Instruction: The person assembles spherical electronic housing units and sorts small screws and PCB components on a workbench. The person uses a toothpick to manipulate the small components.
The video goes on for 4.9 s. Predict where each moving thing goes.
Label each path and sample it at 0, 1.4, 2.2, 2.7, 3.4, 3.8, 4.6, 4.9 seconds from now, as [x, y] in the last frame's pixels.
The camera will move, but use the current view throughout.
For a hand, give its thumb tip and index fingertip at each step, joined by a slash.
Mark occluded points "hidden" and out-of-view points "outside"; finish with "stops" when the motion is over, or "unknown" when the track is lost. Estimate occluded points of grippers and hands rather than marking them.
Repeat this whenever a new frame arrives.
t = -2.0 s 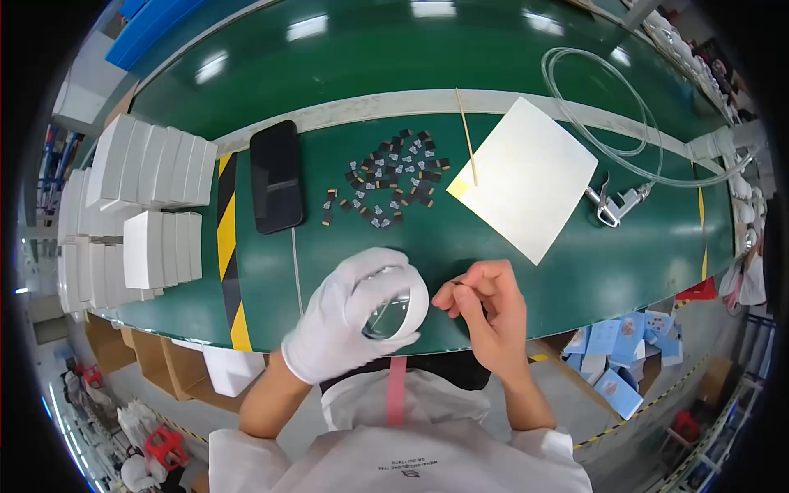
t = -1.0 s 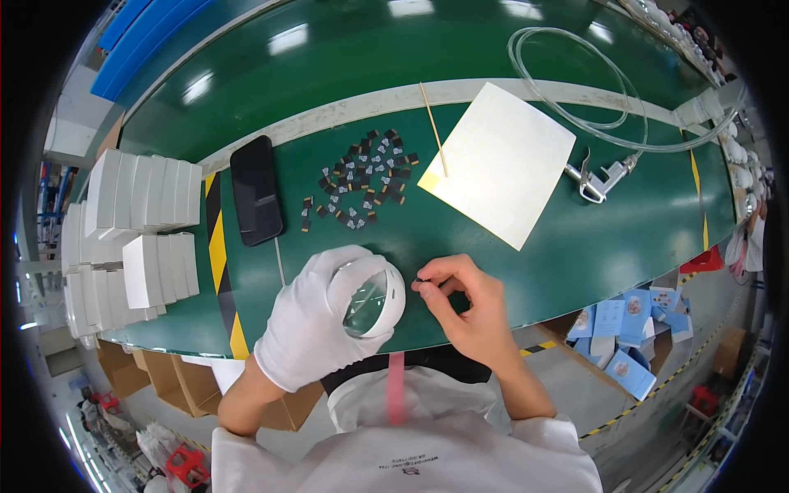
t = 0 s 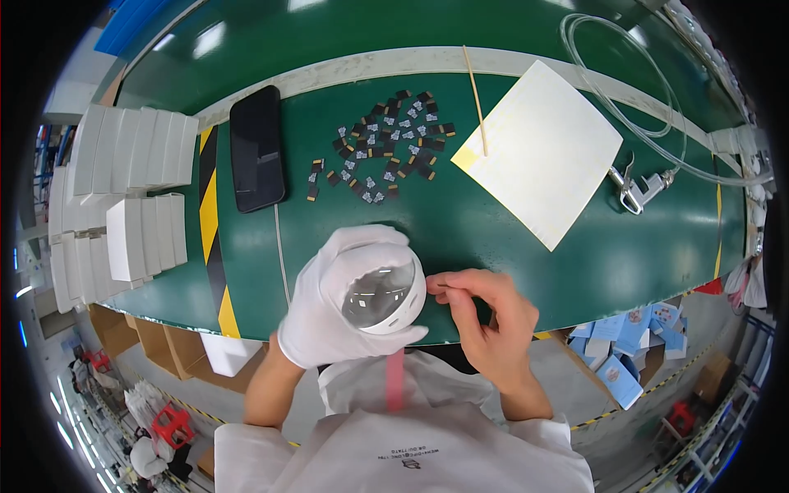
glass sphere device with white base: [383, 292] [393, 293] [389, 286] [398, 285] stops
thin wooden stick: [476, 101] [476, 101] [476, 101] [489, 84] [533, 266] [553, 294] [503, 338] [510, 343]
black microSD card: [441, 288] [436, 307] hidden hidden hidden hidden hidden hidden
left hand: [417, 330]/[397, 249] [421, 339]/[419, 263] [408, 289]/[418, 263] [422, 281]/[426, 274] [409, 295]/[427, 281] [417, 313]/[424, 280] [431, 326]/[419, 265] [432, 324]/[420, 263]
right hand: [452, 288]/[449, 278] [432, 309]/[433, 301] [483, 245]/[475, 212] [494, 79]/[510, 80] [513, 244]/[497, 255] [505, 273]/[489, 268] [446, 325]/[449, 303] [439, 321]/[445, 300]

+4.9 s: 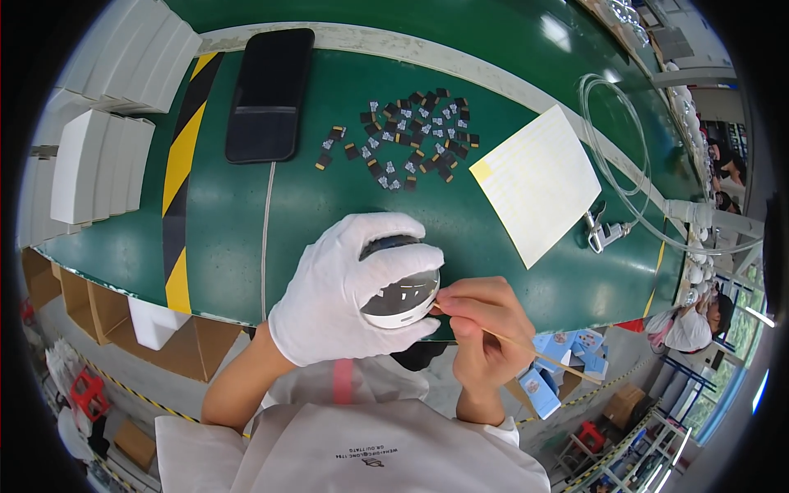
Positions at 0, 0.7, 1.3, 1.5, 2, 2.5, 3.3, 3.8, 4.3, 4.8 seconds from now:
glass sphere device with white base: [399, 282] [392, 278] [391, 271] [382, 267] [361, 263] [388, 285] [390, 298] stops
thin wooden stick: [517, 344] [532, 329] [477, 315] [477, 317] [503, 183] [523, 168] [518, 146] [526, 153] stops
left hand: [421, 321]/[434, 262] [413, 318]/[428, 250] [412, 310]/[416, 214] [401, 308]/[397, 215] [360, 295]/[413, 280] [381, 319]/[426, 285] [384, 319]/[419, 293] [383, 318]/[418, 292] [377, 312]/[427, 295] [380, 311]/[427, 296]
right hand: [447, 320]/[448, 300] [480, 299]/[460, 279] [428, 286]/[431, 240] [422, 287]/[427, 242] [479, 122]/[468, 100] [499, 128]/[490, 113] [500, 120]/[489, 107] [504, 128]/[499, 120] stops

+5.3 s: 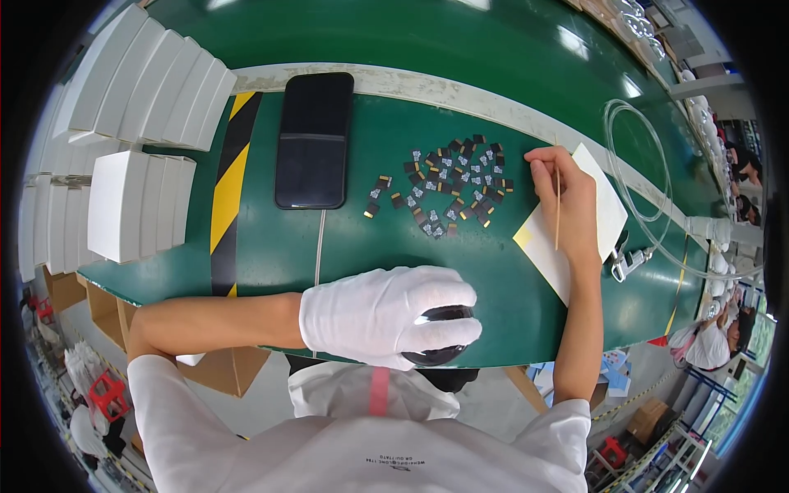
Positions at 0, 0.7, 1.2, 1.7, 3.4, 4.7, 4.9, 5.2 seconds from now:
glass sphere device with white base: [436, 330] [433, 330] [432, 327] [426, 319] [409, 316] [439, 329] stops
thin wooden stick: [558, 194] [556, 193] [553, 191] [552, 195] [547, 196] [565, 210] [572, 330] [495, 358]
left hand: [425, 350]/[464, 332] [417, 353]/[463, 334] [423, 349]/[456, 344] [430, 350]/[449, 343] [395, 357]/[402, 349] [448, 330]/[473, 314] [442, 297]/[471, 297] [434, 335]/[474, 300]
right hand: [536, 164]/[532, 161] [534, 164]/[531, 159] [532, 164]/[529, 159] [533, 166]/[531, 160] [531, 166]/[529, 160] [545, 170]/[541, 161] [528, 288]/[538, 255] [413, 381]/[487, 289]

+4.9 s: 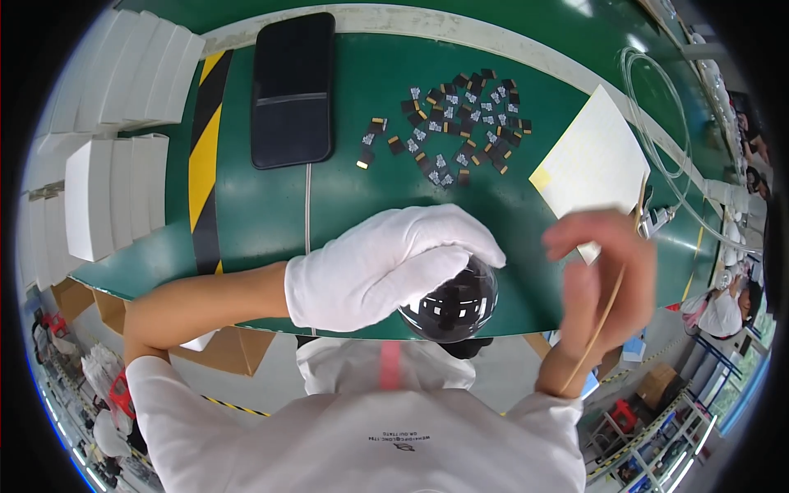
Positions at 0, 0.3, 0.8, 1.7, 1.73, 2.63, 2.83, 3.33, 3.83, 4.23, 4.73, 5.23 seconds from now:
glass sphere device with white base: [448, 293] [453, 290] [450, 285] [453, 291] [454, 291] [450, 299] [451, 298] [462, 300] [475, 295] [484, 295] [467, 281] [448, 279]
thin wooden stick: [613, 298] [522, 330] [509, 325] [506, 319] [508, 317] [509, 319] [510, 318] [538, 338] [522, 347] [511, 337] [492, 329] [493, 308]
left hand: [458, 258]/[491, 257] [449, 305]/[494, 260] [455, 320]/[492, 255] [471, 325]/[491, 263] [468, 323]/[489, 261] [429, 354]/[491, 294] [434, 360]/[502, 297] [441, 330]/[502, 284] [457, 322]/[501, 268] [462, 325]/[507, 266] [446, 313]/[493, 264] [428, 303]/[484, 251]
right hand: [561, 246]/[571, 206] [426, 358]/[510, 247] [415, 362]/[509, 237] [412, 361]/[500, 237] [411, 361]/[499, 236] [420, 370]/[497, 251] [420, 366]/[496, 248] [531, 352]/[536, 276] [489, 341]/[538, 261] [442, 370]/[550, 241] [402, 338]/[525, 226] [411, 309]/[502, 220]

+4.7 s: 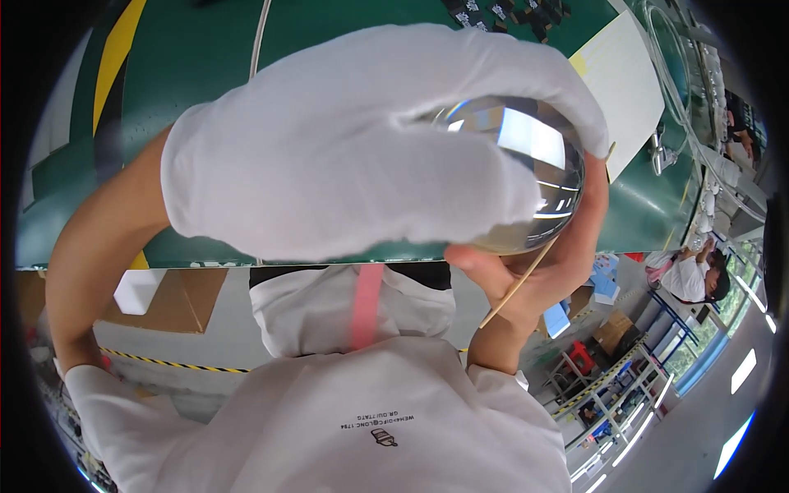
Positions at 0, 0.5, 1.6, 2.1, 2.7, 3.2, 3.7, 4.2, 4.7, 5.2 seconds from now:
glass sphere device with white base: [504, 174] [481, 171] [480, 174] [483, 175] [493, 182] [497, 177] [508, 195] [503, 205] [504, 208] [510, 205]
thin wooden stick: [551, 244] [532, 219] [529, 214] [534, 215] [538, 217] [540, 219] [552, 212] stops
left hand: [527, 205]/[573, 140] [476, 192]/[535, 131] [472, 202]/[524, 135] [462, 199]/[540, 151] [510, 210]/[559, 147] [567, 164]/[546, 164] [505, 261]/[552, 153] [479, 257]/[561, 168] [486, 251]/[565, 167] [480, 256]/[562, 167]
right hand: [402, 264]/[586, 109] [408, 222]/[552, 98] [423, 211]/[533, 92] [417, 215]/[544, 92] [410, 233]/[545, 105] [423, 232]/[558, 106] [422, 239]/[557, 106] [452, 235]/[532, 109] [459, 230]/[540, 112] [462, 223]/[539, 112]

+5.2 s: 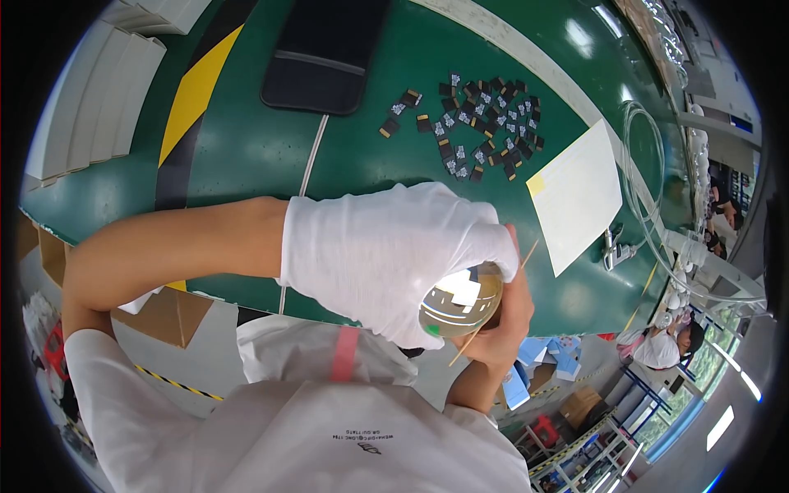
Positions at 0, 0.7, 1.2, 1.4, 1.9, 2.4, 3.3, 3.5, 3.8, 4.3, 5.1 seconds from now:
glass sphere device with white base: [461, 297] [461, 298] [461, 296] [462, 295] [462, 295] [461, 297] [458, 296] [458, 296] [458, 295] [457, 296] [428, 291]
thin wooden stick: [497, 304] [497, 303] [497, 301] [497, 300] [498, 301] [497, 303] [496, 302] [495, 302] [494, 302] [494, 302] [475, 296]
left hand: [434, 330]/[499, 277] [446, 320]/[494, 276] [444, 320]/[489, 273] [445, 322]/[492, 273] [443, 324]/[493, 274] [440, 326]/[496, 274] [436, 331]/[502, 278] [433, 331]/[500, 276] [433, 330]/[501, 275] [430, 330]/[501, 277] [415, 335]/[483, 275]
right hand: [427, 304]/[497, 228] [430, 313]/[496, 231] [430, 305]/[492, 232] [429, 308]/[492, 231] [428, 309]/[494, 230] [426, 309]/[496, 230] [427, 303]/[493, 231] [426, 303]/[492, 230] [424, 303]/[492, 228] [422, 304]/[490, 230] [414, 308]/[470, 227]

